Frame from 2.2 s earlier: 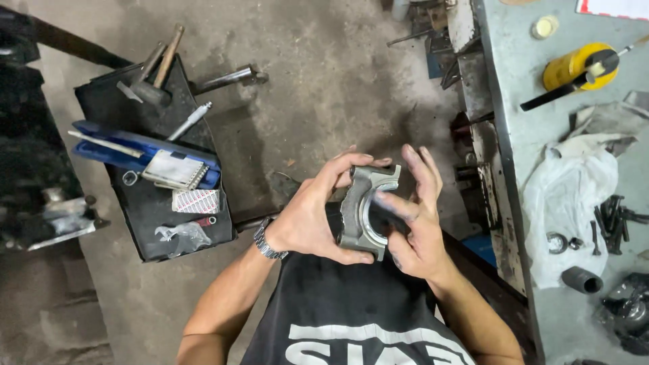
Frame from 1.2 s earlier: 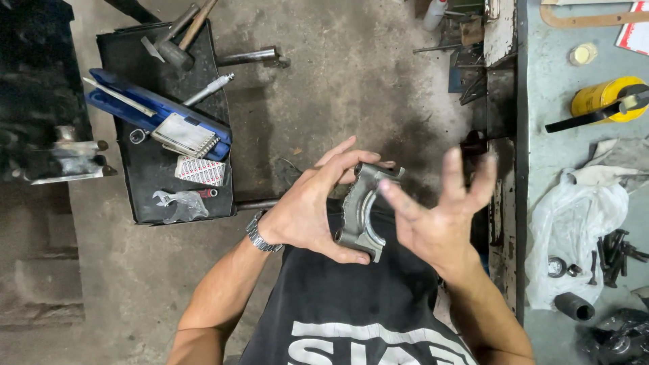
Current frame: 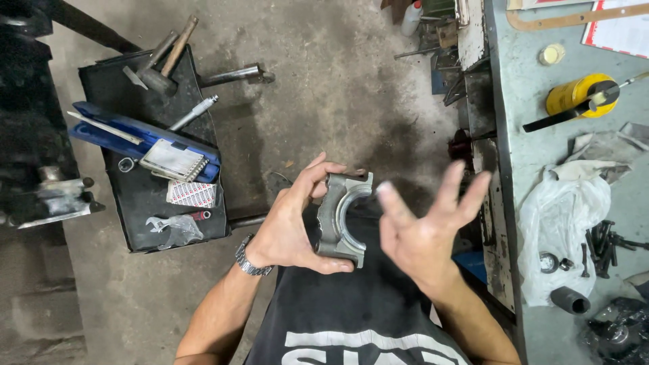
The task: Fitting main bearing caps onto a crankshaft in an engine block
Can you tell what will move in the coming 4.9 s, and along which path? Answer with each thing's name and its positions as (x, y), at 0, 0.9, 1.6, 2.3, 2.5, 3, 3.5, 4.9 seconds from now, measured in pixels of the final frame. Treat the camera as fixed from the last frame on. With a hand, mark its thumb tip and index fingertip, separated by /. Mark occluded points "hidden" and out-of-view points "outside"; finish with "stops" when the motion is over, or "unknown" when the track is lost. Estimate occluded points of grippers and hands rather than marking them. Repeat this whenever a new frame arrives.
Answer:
grey metal main bearing cap with flanged shell: (337, 218) (332, 184) (315, 201) (311, 192) (308, 188) (311, 194) (310, 206) (280, 195)
left hand: (354, 266)/(341, 165) (324, 215)/(341, 158) (287, 221)/(328, 169) (292, 234)/(334, 154) (291, 231)/(334, 150) (298, 249)/(335, 157) (319, 270)/(314, 160) (316, 200)/(310, 167)
right hand: (389, 198)/(378, 176) (369, 196)/(404, 149) (344, 216)/(331, 173) (345, 239)/(337, 189) (340, 249)/(327, 207) (350, 255)/(337, 206) (342, 291)/(324, 237) (333, 238)/(332, 195)

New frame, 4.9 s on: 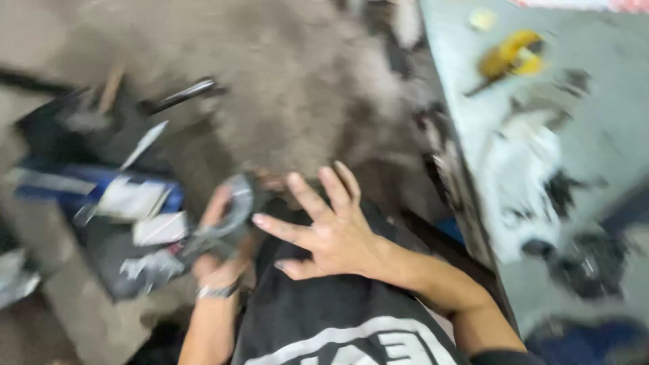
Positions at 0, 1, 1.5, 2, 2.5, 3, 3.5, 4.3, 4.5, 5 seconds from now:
grey metal main bearing cap with flanged shell: (229, 221) (283, 187) (240, 208) (233, 215) (222, 220) (227, 217) (228, 223) (228, 224) (200, 208) (37, 184)
left hand: (267, 218)/(257, 186) (274, 219)/(292, 161) (214, 234)/(240, 182) (207, 251)/(244, 185) (201, 260)/(226, 191) (212, 260)/(237, 178) (213, 266)/(232, 188) (208, 262)/(233, 190) (194, 241)/(211, 173) (28, 222)/(46, 151)

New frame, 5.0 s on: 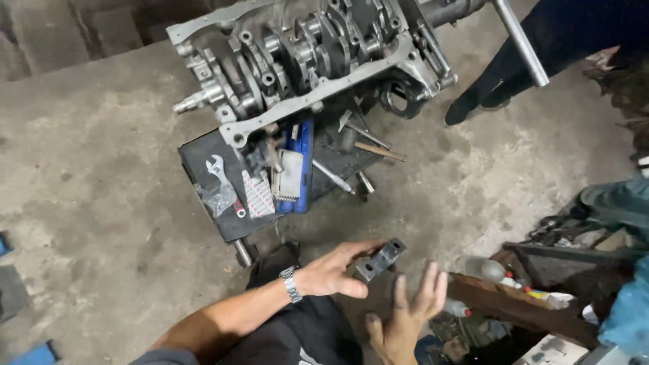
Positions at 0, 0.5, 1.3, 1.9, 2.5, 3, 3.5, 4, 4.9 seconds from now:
grey metal main bearing cap with flanged shell: (378, 262) (373, 132) (413, 103) (369, 87) (247, 20) (244, 19) (292, 10) (301, 34) (301, 37)
left hand: (365, 290)/(390, 241) (388, 163)/(362, 93) (451, 110)/(389, 73) (401, 104)/(342, 47) (275, 48)/outside (189, 9)/(264, 21) (317, 42)/outside (321, 69)/(289, 4) (320, 67)/(292, 11)
right hand: (370, 311)/(402, 274) (412, 143)/(427, 117) (437, 109)/(406, 103) (389, 102)/(373, 98) (442, 10)/outside (434, 19)/(444, 3) (432, 31)/(441, 13) (429, 38)/(435, 29) (424, 48)/(434, 37)

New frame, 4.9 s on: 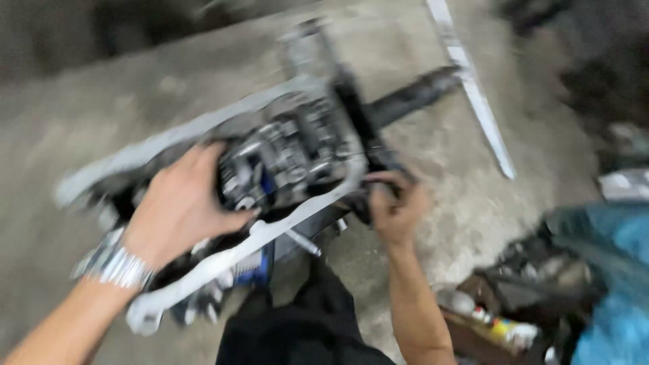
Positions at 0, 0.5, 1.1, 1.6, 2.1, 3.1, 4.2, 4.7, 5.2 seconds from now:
grey metal main bearing cap with flanged shell: (232, 178) (255, 236) hidden hidden hidden hidden hidden hidden hidden
left hand: (256, 214)/(223, 145) (251, 216)/(220, 150) (313, 354)/(325, 332) outside outside outside outside outside outside
right hand: (380, 188)/(392, 174) (395, 329)/(416, 318) outside outside outside outside outside outside outside

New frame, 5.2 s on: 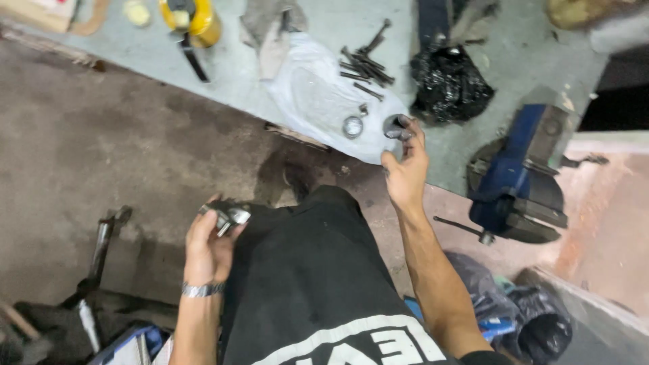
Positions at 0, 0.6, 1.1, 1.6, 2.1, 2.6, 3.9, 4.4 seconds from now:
grey metal main bearing cap: (227, 216) (58, 343) outside outside outside outside (70, 335) outside
left hand: (213, 210)/(217, 198) outside/(76, 297) outside outside outside outside (89, 330)/(63, 315) outside
right hand: (382, 155)/(388, 140) (153, 344)/(98, 314) outside outside outside outside outside outside

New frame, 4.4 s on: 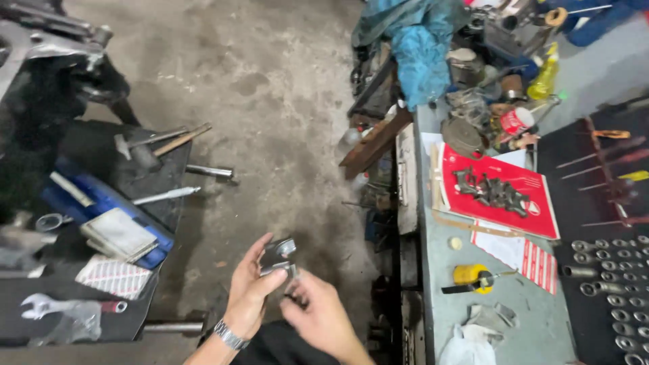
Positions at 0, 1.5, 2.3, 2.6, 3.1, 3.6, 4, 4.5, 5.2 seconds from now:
grey metal main bearing cap: (278, 259) (295, 261) (266, 264) (240, 257) (229, 253) (214, 242) (215, 239) (218, 240) (308, 273)
left hand: (285, 273)/(273, 235) (299, 285)/(294, 235) (272, 287)/(269, 234) (244, 279)/(243, 227) (230, 273)/(237, 222) (173, 266)/(239, 211) (196, 261)/(224, 217) (196, 263)/(233, 215) (299, 291)/(309, 245)
right hand: (285, 303)/(279, 287) (315, 275)/(324, 244) (304, 268)/(323, 234) (290, 261)/(308, 228) (237, 278)/(250, 252) (199, 335)/(211, 259) (246, 258)/(247, 227) (223, 297)/(239, 243) (312, 322)/(322, 269)

